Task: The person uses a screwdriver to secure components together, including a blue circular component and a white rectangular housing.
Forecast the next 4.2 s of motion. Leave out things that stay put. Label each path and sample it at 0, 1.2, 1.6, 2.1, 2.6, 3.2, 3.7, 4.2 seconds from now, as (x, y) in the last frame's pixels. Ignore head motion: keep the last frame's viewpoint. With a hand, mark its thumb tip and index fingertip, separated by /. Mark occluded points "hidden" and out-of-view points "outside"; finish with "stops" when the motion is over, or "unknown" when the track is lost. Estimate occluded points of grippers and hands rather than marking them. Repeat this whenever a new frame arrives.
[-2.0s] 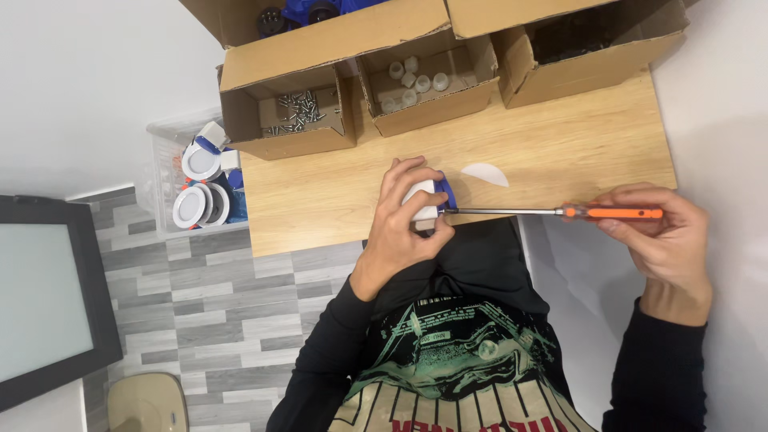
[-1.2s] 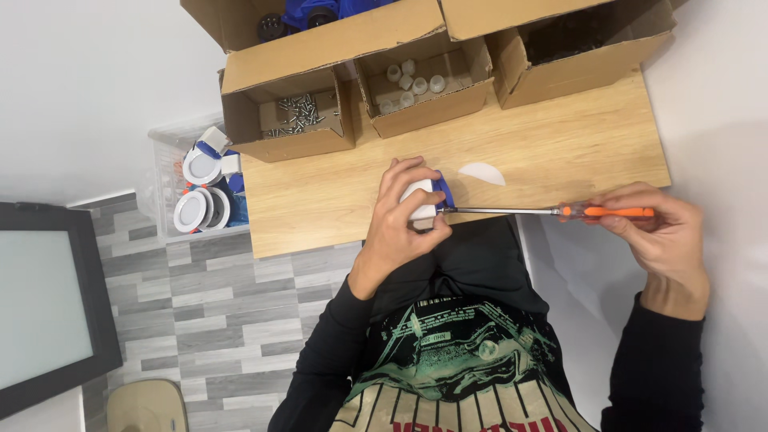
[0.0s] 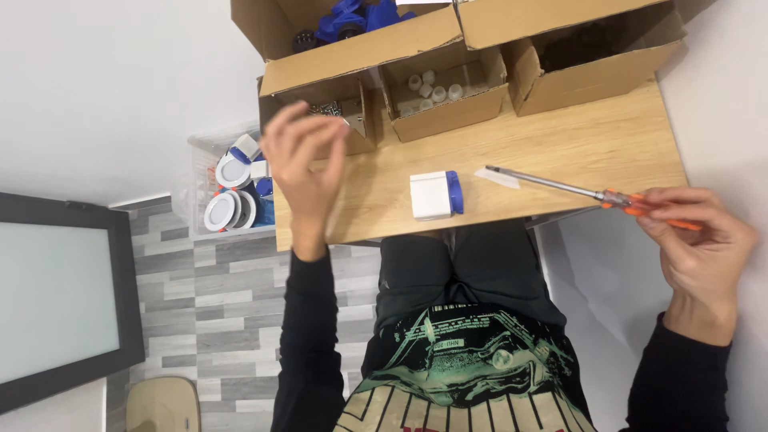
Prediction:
orange-handled screwdriver: (596, 196) (561, 154) (559, 154) (563, 162) (563, 162) (563, 162) (563, 162) (548, 157)
blue circular socket with black back: (455, 193) (454, 190) (440, 190) (424, 191) (441, 217) (368, 200) (236, 272) (30, 429)
left hand: (342, 126)/(341, 128) (459, 215)/(456, 167) (449, 208)/(454, 164) (433, 211)/(437, 174) (444, 245)/(444, 207) (392, 217)/(358, 192) (229, 308)/(231, 240) outside/(26, 397)
right hand: (640, 215)/(655, 213) (597, 165)/(588, 160) (589, 164)/(585, 154) (473, 191)/(461, 175) (457, 194)/(446, 184) (607, 103)/(593, 93) (626, 33)/(617, 13) (527, 155)/(531, 143)

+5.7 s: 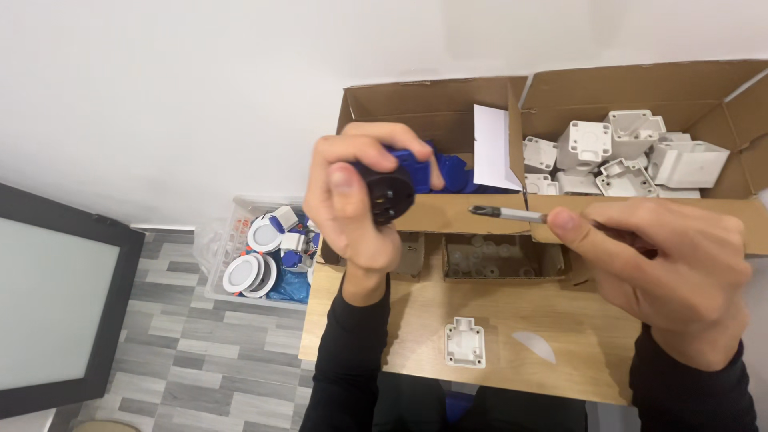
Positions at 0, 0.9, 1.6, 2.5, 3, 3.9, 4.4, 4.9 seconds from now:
orange-handled screwdriver: (600, 226) (604, 233) outside outside outside outside outside outside
blue circular socket with black back: (384, 190) (457, 209) (330, 205) (300, 212) (287, 215) (385, 217) (389, 222) (390, 224)
left hand: (342, 166)/(388, 166) (434, 181)/(467, 193) (347, 195)/(323, 195) unknown
right hand: (583, 206)/(551, 218) (581, 207)/(534, 224) (740, 421)/(702, 381) outside outside (675, 393)/(672, 347) (671, 406)/(661, 360) (673, 380)/(668, 351)

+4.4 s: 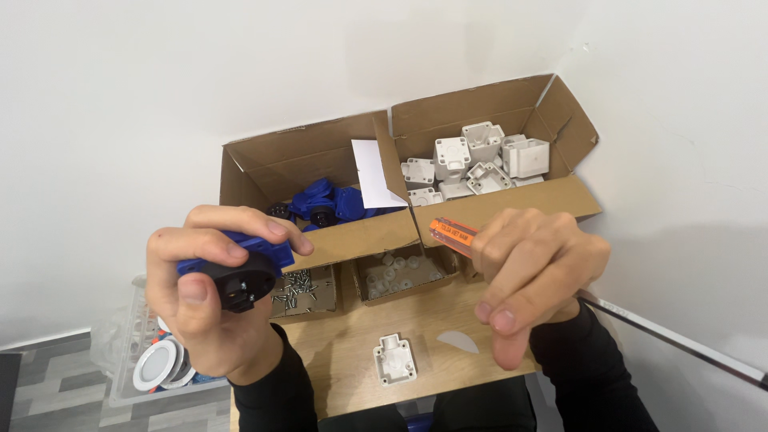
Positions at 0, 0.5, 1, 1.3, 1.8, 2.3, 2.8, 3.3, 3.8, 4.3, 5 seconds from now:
orange-handled screwdriver: (582, 295) (573, 293) (529, 242) (502, 240) (498, 239) (496, 240) (500, 244) (499, 244) (496, 245) (496, 243) (491, 238)
blue circular socket with black back: (240, 269) (241, 270) (250, 265) (250, 263) (250, 265) (252, 267) (256, 265) (258, 266) (258, 267) (260, 267) (266, 267)
left hand: (197, 275)/(233, 260) (198, 275)/(236, 261) (214, 270)/(249, 257) (216, 268)/(248, 255) (214, 271)/(248, 259) (213, 276)/(254, 259) (215, 275)/(256, 255) (221, 272)/(260, 256) (221, 274)/(260, 257) (224, 277)/(263, 257) (227, 273)/(269, 258)
right hand: (505, 359)/(491, 323) (501, 336)/(494, 314) (468, 253)/(441, 254) (460, 247)/(427, 247) (462, 254)/(433, 256) (476, 292)/(464, 279) (469, 265)/(445, 269) (464, 256)/(433, 257) (452, 274)/(437, 268) (456, 296)/(454, 279) (451, 283)/(445, 268)

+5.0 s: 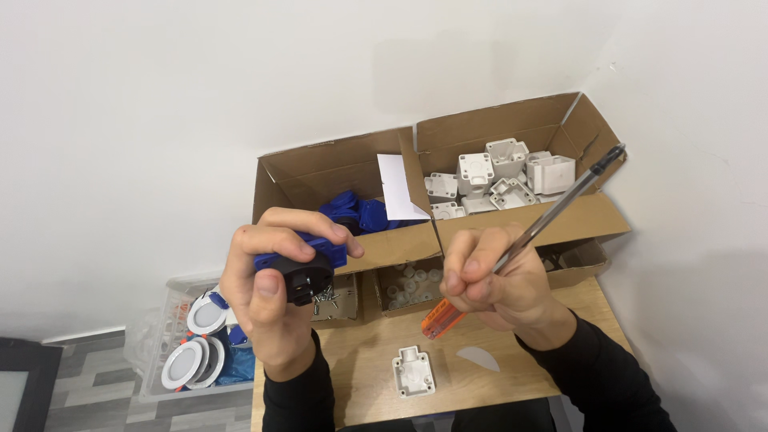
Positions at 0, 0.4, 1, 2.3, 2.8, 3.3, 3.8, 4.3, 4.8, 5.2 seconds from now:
orange-handled screwdriver: (515, 248) (515, 250) (514, 247) (482, 223) (482, 227) (466, 240) (479, 231) (474, 234) (461, 241) (468, 224)
blue circular socket with black back: (302, 265) (302, 265) (303, 264) (335, 237) (347, 239) (346, 239) (325, 233) (340, 233) (342, 226) (295, 208)
left hand: (270, 268)/(305, 258) (271, 267)/(303, 257) (275, 268)/(306, 258) (306, 246)/(341, 216) (331, 237)/(358, 218) (323, 220)/(352, 216) (297, 216)/(326, 211) (323, 215)/(349, 211) (306, 205)/(339, 200) (291, 225)/(291, 185)
right hand: (474, 291)/(468, 276) (474, 268)/(458, 264) (472, 263)/(451, 253) (452, 252)/(449, 211) (433, 229)/(436, 215) (421, 246)/(420, 233) (428, 232)/(434, 216) (417, 237)/(423, 221) (407, 244)/(417, 231) (460, 218)/(430, 200)

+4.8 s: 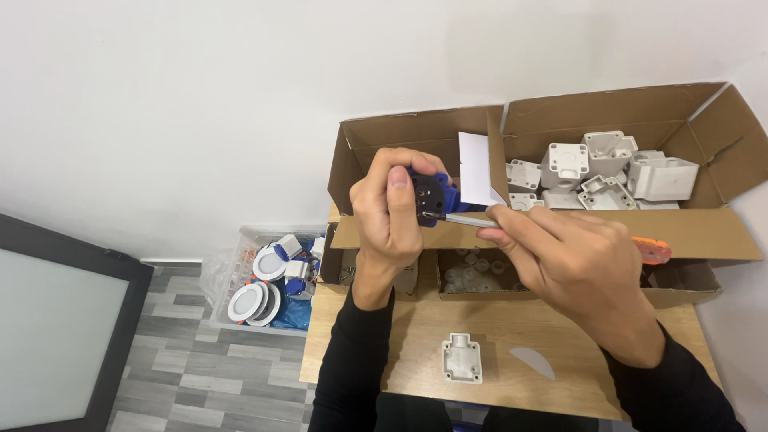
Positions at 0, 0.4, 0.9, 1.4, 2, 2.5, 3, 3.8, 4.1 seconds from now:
orange-handled screwdriver: (550, 233) (565, 215) (560, 222) (550, 230) (577, 222) (578, 221) (604, 213) (577, 247) (568, 233)
blue circular socket with black back: (428, 197) (390, 171) (417, 192) (422, 200) (430, 206) (427, 205) (415, 199) (459, 204) (500, 208)
left hand: (398, 170)/(428, 170) (386, 187)/(387, 147) (451, 210)/(424, 164) (452, 217)/(432, 177) (465, 221)/(444, 179) (461, 229)/(441, 183) (466, 215)/(416, 175) (423, 170)/(490, 162) (478, 175)/(525, 170)
right hand: (487, 227)/(500, 215) (555, 208)/(525, 184) (541, 209)/(500, 211) (545, 218)/(489, 217) (557, 205)/(506, 214) (565, 200)/(501, 211) (560, 188)/(537, 182) (493, 249)/(523, 194) (500, 238)/(517, 183)

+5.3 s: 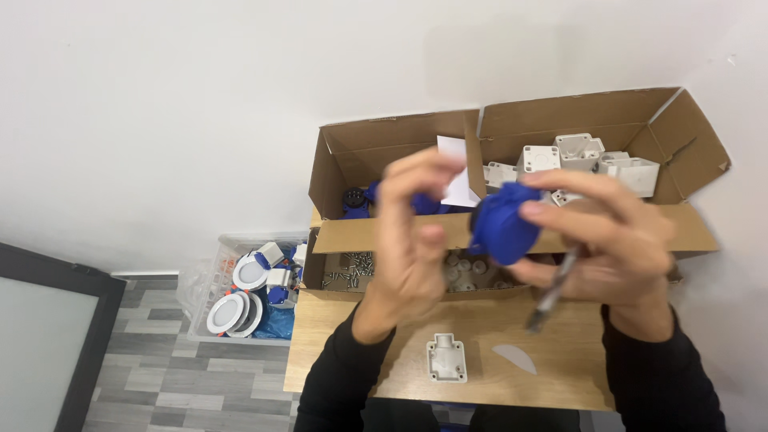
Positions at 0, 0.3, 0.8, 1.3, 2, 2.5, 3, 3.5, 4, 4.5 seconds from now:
orange-handled screwdriver: (572, 256) (666, 233) (692, 233) (729, 234) (586, 246) (639, 231) (539, 249) (573, 222) (575, 224) (585, 219)
blue circular socket with black back: (505, 224) (591, 191) (626, 183) (664, 182) (512, 213) (508, 219) (478, 190) (486, 184) (496, 183) (493, 173)
left hand: (430, 234)/(447, 180) (385, 363)/(400, 396) unknown
right hand: (501, 253)/(531, 210) (575, 227)/(626, 179) (598, 205)/(677, 166) (618, 212)/(693, 186) (511, 241)/(548, 201) (607, 240)/(548, 203) (484, 236)/(504, 195) (517, 188)/(519, 167) (519, 193)/(526, 154) (530, 196)/(530, 147)

